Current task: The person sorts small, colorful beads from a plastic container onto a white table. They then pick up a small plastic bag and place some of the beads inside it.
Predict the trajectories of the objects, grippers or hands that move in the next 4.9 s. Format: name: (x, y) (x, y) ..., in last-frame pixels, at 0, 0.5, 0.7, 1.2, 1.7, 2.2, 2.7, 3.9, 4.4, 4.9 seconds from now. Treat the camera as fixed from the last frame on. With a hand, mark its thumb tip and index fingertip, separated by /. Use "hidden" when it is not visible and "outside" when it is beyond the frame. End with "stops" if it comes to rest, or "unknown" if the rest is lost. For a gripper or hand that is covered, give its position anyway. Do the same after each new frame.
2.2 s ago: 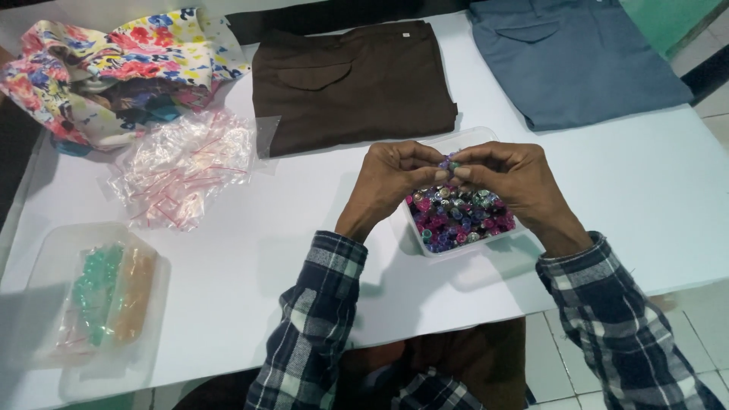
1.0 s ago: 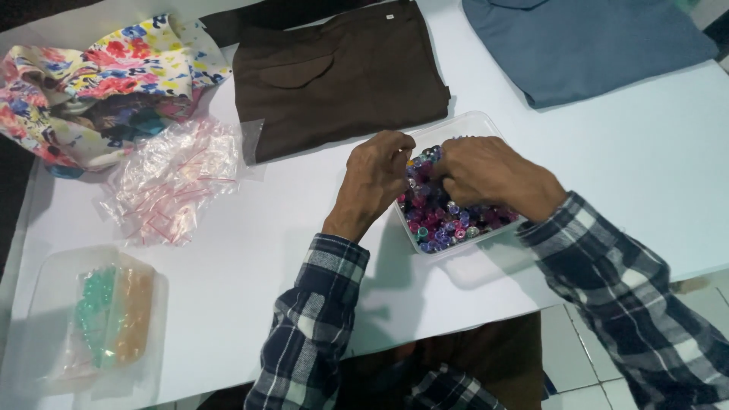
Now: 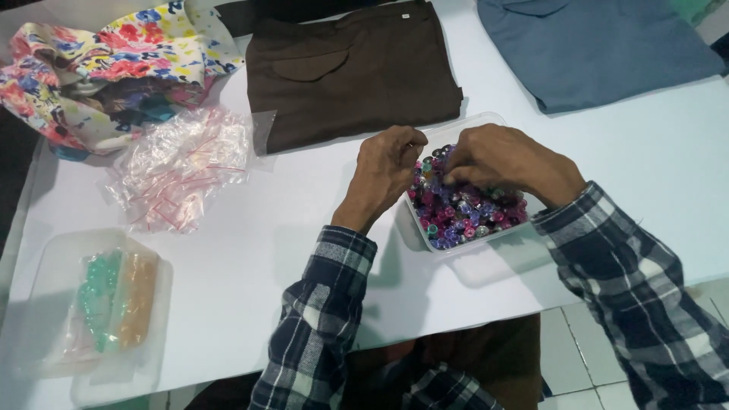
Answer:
left hand: (415, 150)/(426, 140) (415, 151)/(425, 138) (421, 158)/(431, 142) (422, 152)/(429, 134) (420, 153)/(427, 135) (423, 158)/(435, 145) (422, 162)/(438, 148) (320, 236)/(305, 212) (404, 168)/(419, 152) (426, 158)/(436, 152)
right hand: (454, 179)/(449, 177) (446, 163)/(442, 159) (448, 156)/(437, 149) (439, 164)/(428, 160) (449, 171)/(446, 160) (450, 171)/(437, 170) (450, 168)/(440, 159) (332, 243)/(322, 230) (414, 182)/(415, 180) (467, 172)/(453, 165)

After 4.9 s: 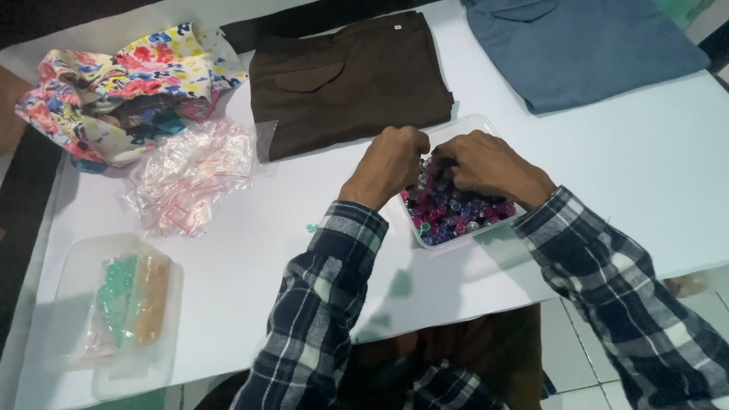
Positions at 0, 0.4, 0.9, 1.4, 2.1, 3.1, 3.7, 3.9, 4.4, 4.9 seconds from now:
teal bead: hidden hidden hidden hidden hidden hidden (457, 160) (453, 154) (444, 140) (325, 183)
left hand: (412, 159)/(422, 153) (426, 158)/(430, 156) (420, 166)/(425, 161) (422, 161)/(421, 160) (406, 159)/(416, 156) (419, 167)/(423, 172) (427, 159)/(437, 161) (433, 157)/(443, 152) (433, 143)/(441, 132) (310, 193)/(314, 182)
right hand: (450, 171)/(438, 165) (467, 167)/(458, 167) (480, 176)/(477, 172) (466, 168)/(470, 168) (438, 172)/(435, 164) (458, 159)/(447, 155) (460, 171)/(447, 150) (457, 164)/(448, 147) (446, 146)/(440, 128) (323, 193)/(317, 177)

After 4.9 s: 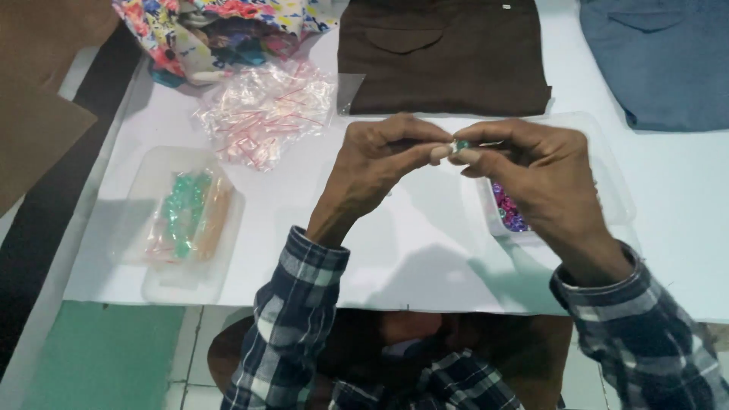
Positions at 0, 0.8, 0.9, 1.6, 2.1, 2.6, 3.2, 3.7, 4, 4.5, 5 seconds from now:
teal bead: (461, 146) (389, 202) stops
teal bead: (452, 147) (382, 194) (385, 201) stops
left hand: (444, 152)/(450, 142) (378, 205)/(377, 196) (378, 208)/(377, 196) (387, 204)/(370, 183) (494, 171)/(505, 167) (493, 162)/(508, 156) (495, 158)/(509, 153) (494, 159)/(508, 156) (494, 157)/(508, 154) (494, 157)/(509, 156) (497, 166)/(506, 166)
right hand: (457, 155)/(452, 138) (393, 207)/(387, 193) (392, 207)/(390, 190) (562, 176)/(546, 168) (552, 174)/(541, 164) (539, 167)/(521, 162) (541, 168)/(516, 162) (545, 166)/(537, 164) (509, 163)/(510, 167) (514, 166)/(505, 162) (540, 181)/(535, 178)

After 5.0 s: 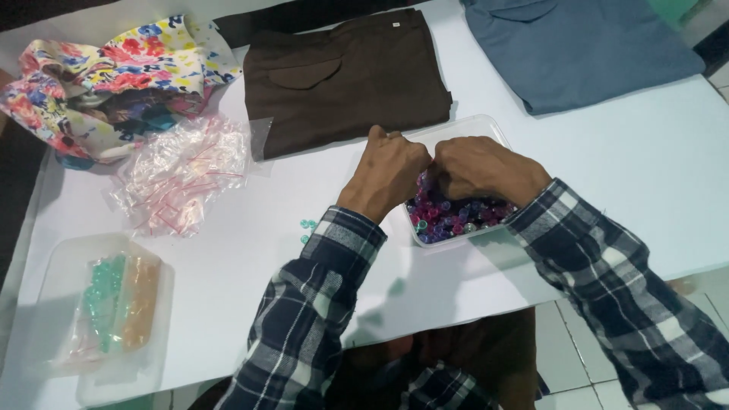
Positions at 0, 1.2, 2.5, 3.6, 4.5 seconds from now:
left hand: (406, 177)/(415, 176) (410, 163)/(421, 162) (412, 169)/(419, 169) (401, 164)/(417, 166) (398, 171)/(413, 165)
right hand: (448, 184)/(446, 180) (461, 160)/(449, 160) (459, 168)/(442, 168) (447, 172)/(436, 172) (446, 171)/(422, 171)

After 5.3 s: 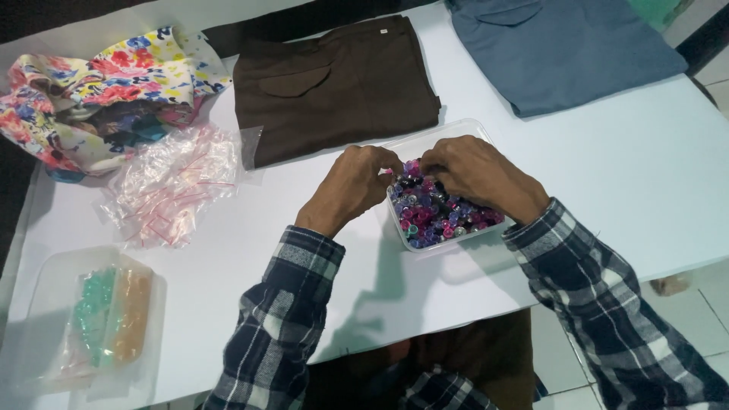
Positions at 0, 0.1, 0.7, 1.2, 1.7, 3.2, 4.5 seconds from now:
left hand: (388, 180)/(402, 174) (389, 180)/(403, 174) (392, 173)/(406, 168) (387, 175)/(402, 166) (410, 178)/(422, 180) (395, 174)/(410, 166) (394, 188)/(411, 184)
right hand: (434, 174)/(419, 170) (432, 169)/(421, 162) (408, 188)/(403, 182) (414, 183)/(412, 179) (455, 167)/(445, 163) (445, 163)/(437, 169) (440, 161)/(420, 163)

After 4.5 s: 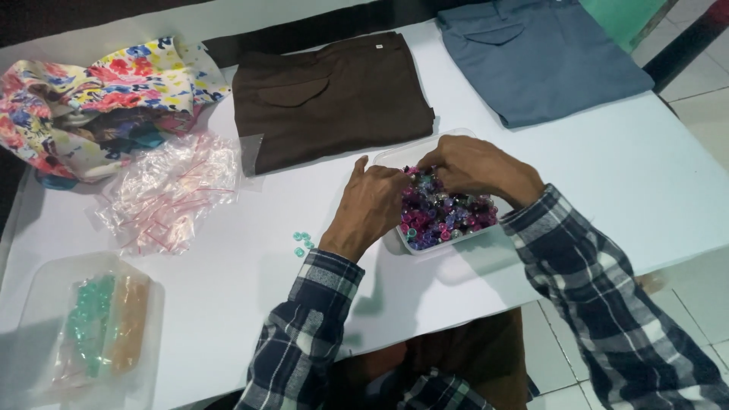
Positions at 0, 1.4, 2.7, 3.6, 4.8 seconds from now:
teal bead: hidden hidden (422, 169) (401, 174) (310, 265)
left hand: (395, 193)/(410, 188) (404, 206)/(412, 194) (405, 191)/(418, 174) (406, 179)/(403, 158) (290, 277)/(290, 269)
right hand: (439, 166)/(419, 168) (445, 175)/(438, 171) (426, 167)/(419, 161) (412, 181)/(401, 162) (313, 268)/(311, 259)

